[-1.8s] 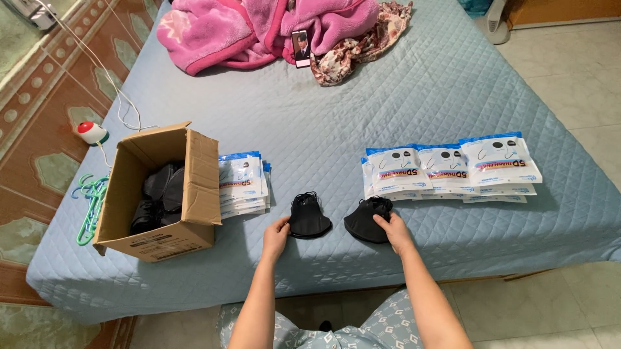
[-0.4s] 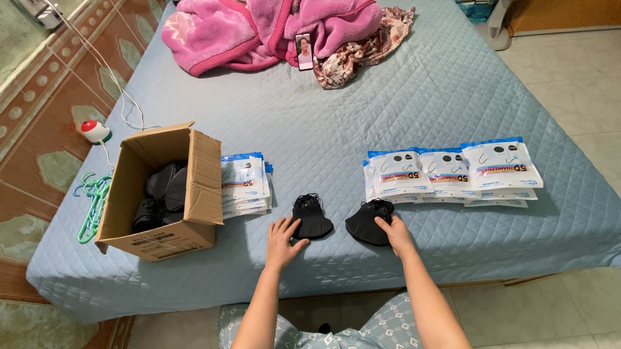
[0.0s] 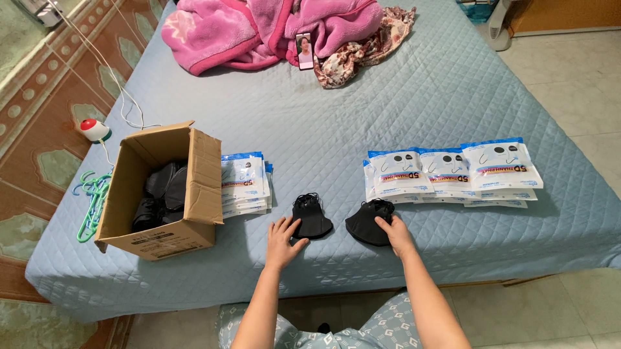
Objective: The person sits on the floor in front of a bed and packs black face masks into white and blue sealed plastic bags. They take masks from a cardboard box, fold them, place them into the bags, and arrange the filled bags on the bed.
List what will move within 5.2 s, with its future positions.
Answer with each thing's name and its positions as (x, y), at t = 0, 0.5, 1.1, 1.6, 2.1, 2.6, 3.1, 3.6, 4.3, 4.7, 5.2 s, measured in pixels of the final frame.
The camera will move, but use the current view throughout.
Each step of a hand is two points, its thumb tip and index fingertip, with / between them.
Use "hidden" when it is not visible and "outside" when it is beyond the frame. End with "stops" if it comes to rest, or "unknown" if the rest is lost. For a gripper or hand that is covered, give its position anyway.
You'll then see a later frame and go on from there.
black face mask: (368, 224) (368, 224) (368, 224) (368, 224) (368, 224) (367, 222) (367, 220) (357, 218) (307, 218) (309, 218) (308, 223)
left hand: (308, 239)/(301, 219) (309, 239)/(301, 219) (307, 233)/(289, 210) (345, 231)/(338, 217) (354, 233)/(343, 216) (350, 230)/(346, 217) (345, 229)/(347, 224) (335, 224)/(337, 220) (286, 226)/(286, 217) stops

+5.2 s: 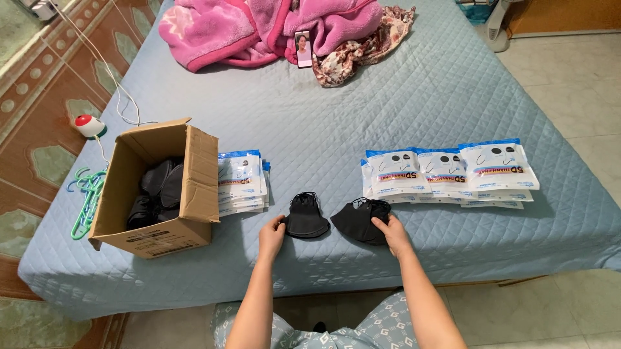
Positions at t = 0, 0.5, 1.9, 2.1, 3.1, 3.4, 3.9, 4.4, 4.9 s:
black face mask: (356, 222) (356, 222) (356, 222) (356, 222) (356, 222) (356, 222) (356, 220) (312, 195) (306, 215)
left hand: (282, 226)/(283, 217) (305, 236)/(284, 206) (305, 236)/(289, 209) (305, 236)/(290, 211) (322, 221)/(317, 206) (342, 222)/(327, 207) (337, 222)/(336, 220) (292, 201)/(292, 195) (287, 222)/(287, 214)

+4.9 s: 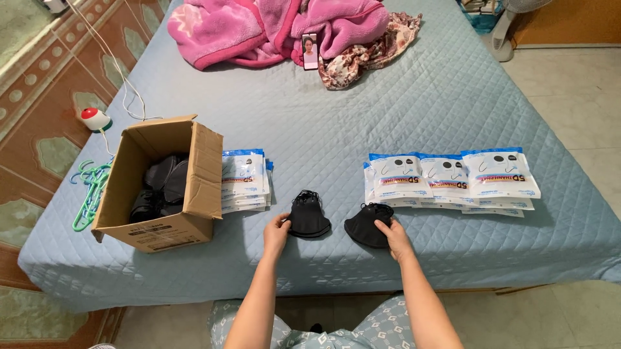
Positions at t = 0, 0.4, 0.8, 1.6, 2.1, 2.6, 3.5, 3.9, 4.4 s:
black face mask: (367, 228) (367, 228) (367, 228) (367, 228) (367, 228) (367, 228) (367, 228) (366, 220) (353, 221)
left hand: (288, 222)/(288, 215) (288, 224)/(286, 216) (301, 229)/(286, 210) (306, 239)/(288, 209) (306, 238)/(289, 210) (303, 226)/(288, 206) (354, 236)/(345, 217) (349, 230)/(350, 227) (333, 224)/(334, 221)

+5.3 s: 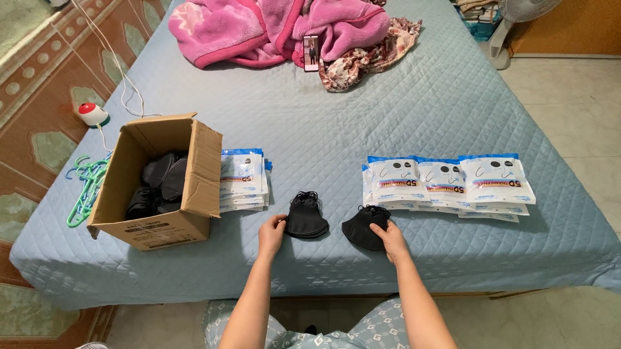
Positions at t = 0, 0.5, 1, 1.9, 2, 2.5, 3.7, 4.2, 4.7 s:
left hand: (283, 223)/(286, 217) (277, 221)/(278, 214) (280, 222)/(281, 215) (280, 224)/(282, 216) (281, 224)/(282, 216) (281, 224)/(282, 217) (347, 235)/(338, 221) (346, 236)/(339, 221) (345, 232)/(341, 221)

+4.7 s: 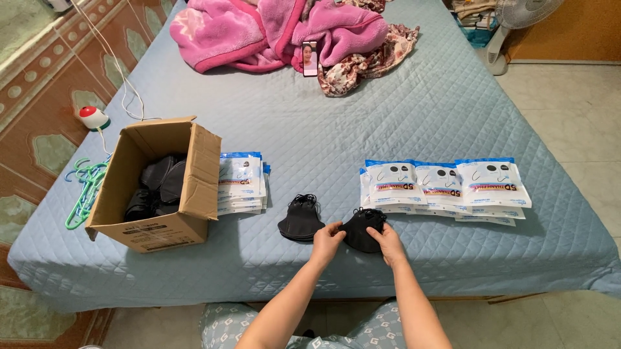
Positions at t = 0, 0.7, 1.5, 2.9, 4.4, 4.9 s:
black face mask: (361, 231) (356, 230) (301, 220) stops
left hand: (343, 233)/(340, 223) (333, 233)/(335, 227) (281, 225)/(282, 218) (300, 235)/(280, 210) (341, 230)/(329, 217) (335, 234)/(334, 222)

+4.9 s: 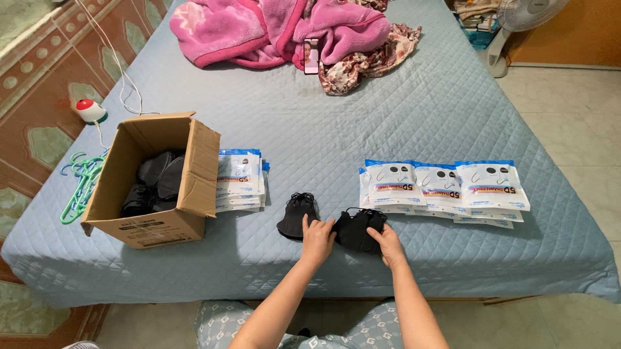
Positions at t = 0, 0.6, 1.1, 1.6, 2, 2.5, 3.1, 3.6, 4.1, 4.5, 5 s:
black face mask: (353, 231) (336, 226) (301, 218) stops
left hand: (334, 232)/(333, 220) (319, 225)/(321, 221) (280, 221)/(282, 214) (279, 226)/(281, 217) (291, 230)/(277, 211) (297, 243)/(281, 210) (297, 242)/(283, 212) (298, 241)/(281, 211) (324, 235)/(324, 224) (344, 244)/(336, 226) (345, 246)/(340, 226)

